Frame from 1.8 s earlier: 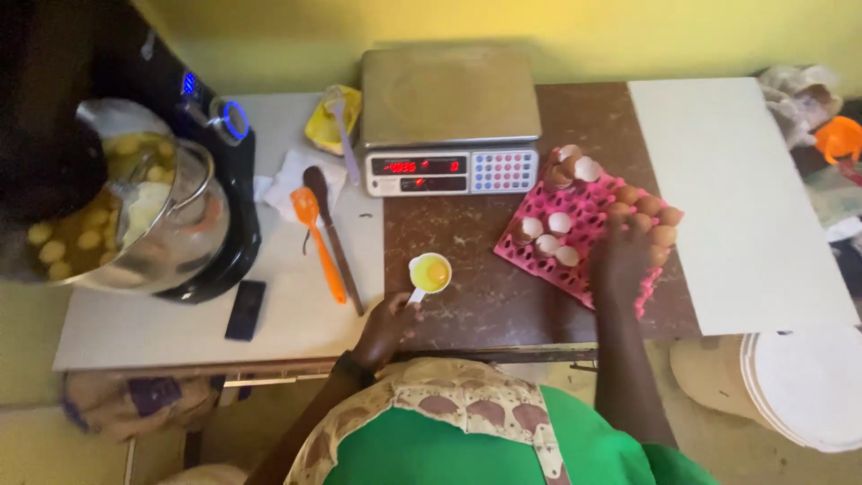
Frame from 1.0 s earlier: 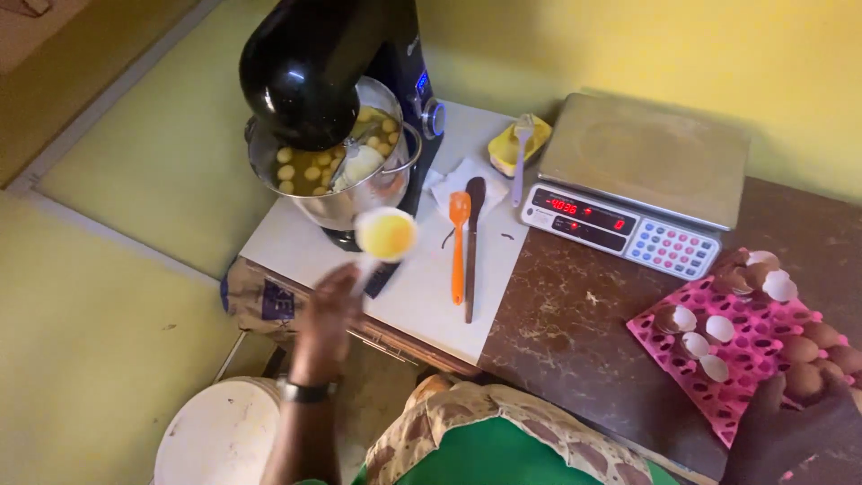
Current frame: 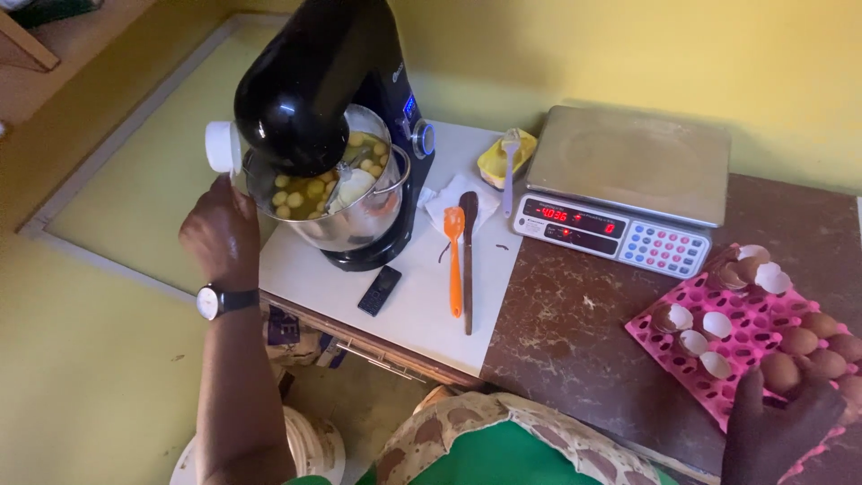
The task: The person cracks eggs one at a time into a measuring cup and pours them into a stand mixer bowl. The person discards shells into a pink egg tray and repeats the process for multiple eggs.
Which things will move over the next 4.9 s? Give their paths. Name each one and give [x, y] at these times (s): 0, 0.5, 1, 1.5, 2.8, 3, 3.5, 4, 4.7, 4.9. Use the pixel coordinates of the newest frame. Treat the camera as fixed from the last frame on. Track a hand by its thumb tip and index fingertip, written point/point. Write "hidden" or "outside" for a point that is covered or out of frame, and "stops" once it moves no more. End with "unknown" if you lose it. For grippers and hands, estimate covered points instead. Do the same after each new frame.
white measuring cup: [224, 147] [236, 195] [527, 305] [545, 327] [545, 327] [545, 327] [545, 327] [545, 327] [543, 319] [535, 313]
brown egg: [780, 372] [735, 363] [637, 357] [590, 339] [551, 315] [556, 303] [557, 307] [691, 314] [715, 318] [715, 318]
brown egg: [799, 341] [799, 341] [799, 341] [799, 341] [799, 341] [799, 341] [799, 341] [799, 341] [822, 332] [828, 329]
left hand: [229, 191]/[234, 200] [230, 238]/[236, 232] [499, 329]/[505, 326] [519, 336]/[513, 311] [540, 324]/[552, 312] [550, 308]/[558, 301] [543, 315]/[543, 292] [551, 318]/[546, 306] [516, 335]/[517, 353] [505, 328]/[518, 341]
right hand: [762, 370]/[797, 363] [718, 363]/[751, 352] [634, 367]/[649, 350] [588, 359]/[582, 328] [552, 327]/[554, 302] [554, 316]/[558, 291] [558, 317]/[570, 302] [678, 323]/[699, 296] [804, 337]/[822, 329] [815, 330]/[830, 337]

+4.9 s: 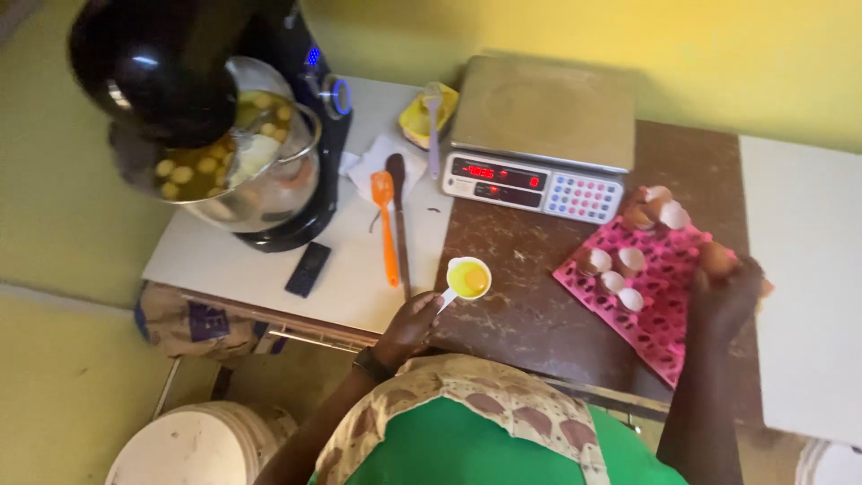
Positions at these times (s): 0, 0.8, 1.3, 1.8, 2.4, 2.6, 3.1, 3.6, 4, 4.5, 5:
white measuring cup: [467, 279] [130, 187] [70, 136] [83, 169] [473, 282] [479, 289] stops
brown egg: [715, 260] [650, 286] [645, 290] [625, 284] [534, 319] [522, 311] [494, 285] [485, 278] [483, 280] [494, 249] [490, 266]
left hand: [441, 297]/[455, 308] [135, 244]/[151, 251] [100, 200]/[110, 191] [104, 219]/[116, 212] [443, 311]/[450, 300] [458, 312]/[456, 307] [483, 280]/[494, 264] [484, 286]/[485, 266] [477, 291]/[487, 267] [482, 267]/[496, 241] [473, 278]/[475, 259]
right hand: [706, 262]/[717, 267] [646, 289]/[650, 268] [638, 289]/[645, 273] [618, 283]/[629, 270] [533, 326]/[546, 302] [503, 346]/[514, 305] [505, 283]/[505, 271] [484, 286]/[493, 270] [491, 291]/[490, 265] [493, 265]/[499, 238] [494, 274]/[503, 252]

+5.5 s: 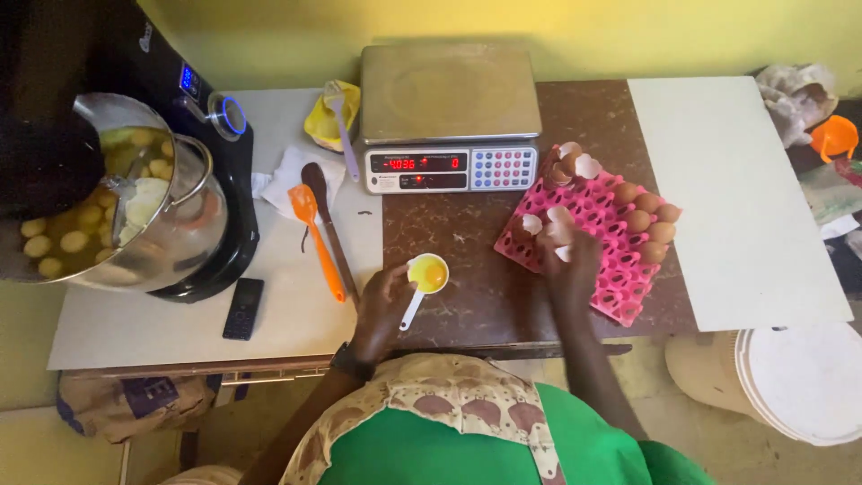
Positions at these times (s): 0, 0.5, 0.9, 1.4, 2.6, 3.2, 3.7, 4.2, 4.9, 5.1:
white measuring cup: [427, 273] [424, 272] [364, 266] outside outside [391, 266] [426, 275] stops
brown egg: [559, 226] [581, 232] stops
brown egg: [652, 252] [656, 244] [663, 243] [619, 235] [612, 231] [532, 266] [474, 290] [433, 261] stops
left hand: [418, 283]/[411, 267] [410, 295]/[420, 302] [350, 292]/[369, 289] [30, 345]/[51, 331] outside [367, 306]/[376, 301] [412, 310]/[403, 300] [431, 263]/[430, 248] [424, 276]/[430, 253] [422, 272]/[431, 258]
right hand: [536, 237]/[562, 228] [647, 240]/[650, 239] [642, 246]/[668, 236] [605, 232]/[621, 207] [604, 234]/[621, 215] [528, 268]/[534, 258] [459, 356]/[463, 288] [445, 263]/[444, 247] [439, 276]/[435, 253] [442, 274]/[436, 250]

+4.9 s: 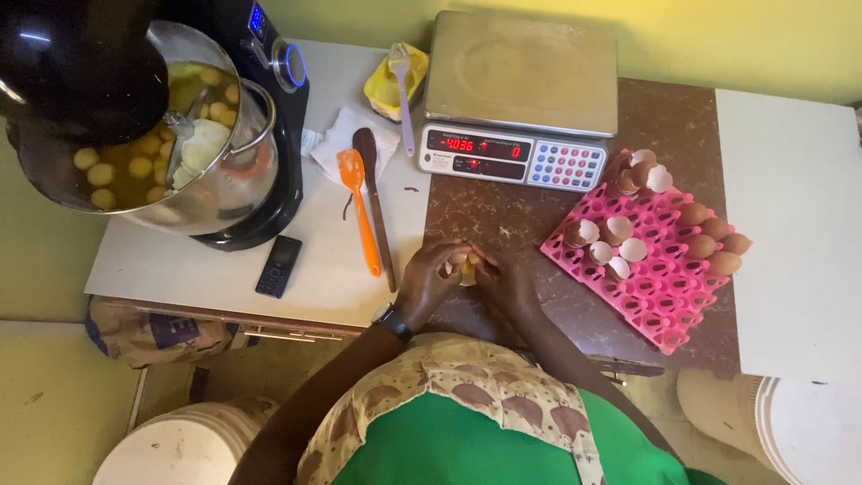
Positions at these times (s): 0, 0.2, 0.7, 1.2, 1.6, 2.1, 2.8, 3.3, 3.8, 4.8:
orange spatula: [361, 209] [361, 209] [361, 209] [361, 209] [361, 209] [356, 207] [361, 183] [542, 212] [501, 215] [527, 252]
brown egg: [467, 256] [471, 252] [484, 224] [479, 246] [537, 246] [578, 247] [636, 249] stops
left hand: [460, 267]/[471, 244] [460, 263]/[472, 250] [484, 240]/[499, 229] [463, 255]/[469, 234] [459, 256]/[452, 243] [380, 258]/[352, 231] [371, 257]/[381, 246] [437, 300]/[429, 277] [443, 290]/[440, 272] [440, 292]/[440, 272]
right hand: [474, 268]/[473, 244] [478, 267]/[476, 242] [487, 248]/[493, 216] [487, 258]/[497, 236] [534, 262]/[551, 241] [592, 246]/[610, 235] [475, 254]/[470, 234] [526, 217]/[524, 218] [495, 206]/[492, 217] [556, 235]/[540, 245]

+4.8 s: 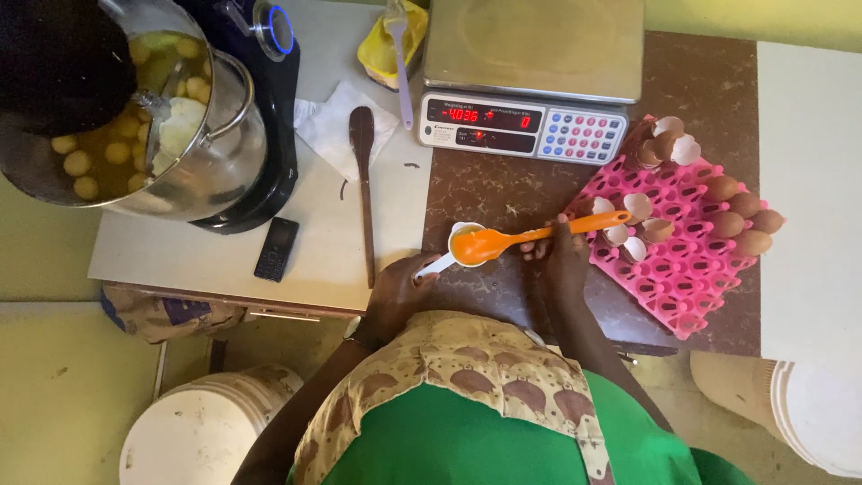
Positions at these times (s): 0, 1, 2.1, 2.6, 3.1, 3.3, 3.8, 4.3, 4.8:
orange spatula: [535, 234] [535, 243] [532, 258] [535, 256] [536, 252] [536, 247] [544, 255] [543, 263] [539, 266]
dark wooden spoon: [366, 195] [366, 195] [366, 195] [366, 195] [365, 202] [383, 216] [410, 305] [421, 317] [427, 326]
left hand: [442, 277]/[443, 256] [438, 274]/[441, 254] [440, 275]/[452, 257] [389, 245]/[385, 222] [361, 250]/[353, 215] [365, 286]/[366, 247] [348, 356]/[362, 323] [355, 352]/[375, 344] [359, 357]/[365, 379]
right hand: [568, 216]/[549, 227] [557, 227]/[541, 237] [552, 248]/[540, 255] [559, 245]/[544, 252] [546, 241]/[537, 241] [553, 235]/[537, 242] [557, 243]/[537, 268] [557, 246]/[534, 270] [555, 252]/[536, 262]

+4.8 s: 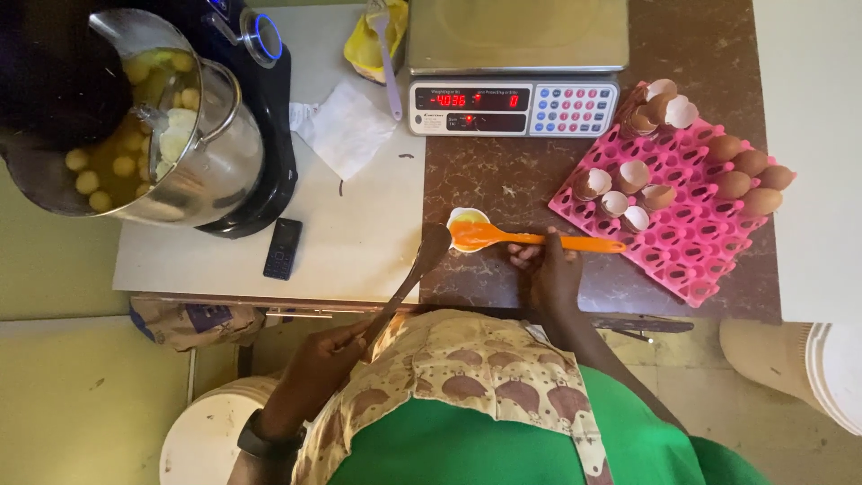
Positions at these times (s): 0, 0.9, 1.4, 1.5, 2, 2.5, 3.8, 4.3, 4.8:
orange spatula: [532, 240] [562, 216] [688, 218] [701, 219] [672, 232] [675, 218] [347, 155] [346, 160] [341, 159]
dark wooden spoon: [401, 292] [405, 265] [531, 214] [541, 211] [519, 210] [426, 235] [335, 159] [331, 170] [326, 174]
brown egg: [733, 185] [733, 185] [733, 185] [733, 185] [733, 185] [733, 185] [733, 185] [733, 185] [685, 195]
left hand: [361, 342]/[369, 363] [356, 322]/[369, 289] [467, 262]/[483, 233] [482, 256]/[495, 228] [467, 254]/[483, 227] [406, 262]/[418, 242] [356, 217]/[332, 194] [357, 216]/[330, 189] [435, 246]/[438, 238]
right hand: [552, 227]/[534, 239] [590, 206]/[564, 224] [713, 218]/[704, 216] [720, 219]/[719, 218] [662, 225]/[667, 226] [700, 223]/[684, 219] [436, 245]/[426, 219] [680, 237]/[681, 227] [737, 172]/[732, 172]

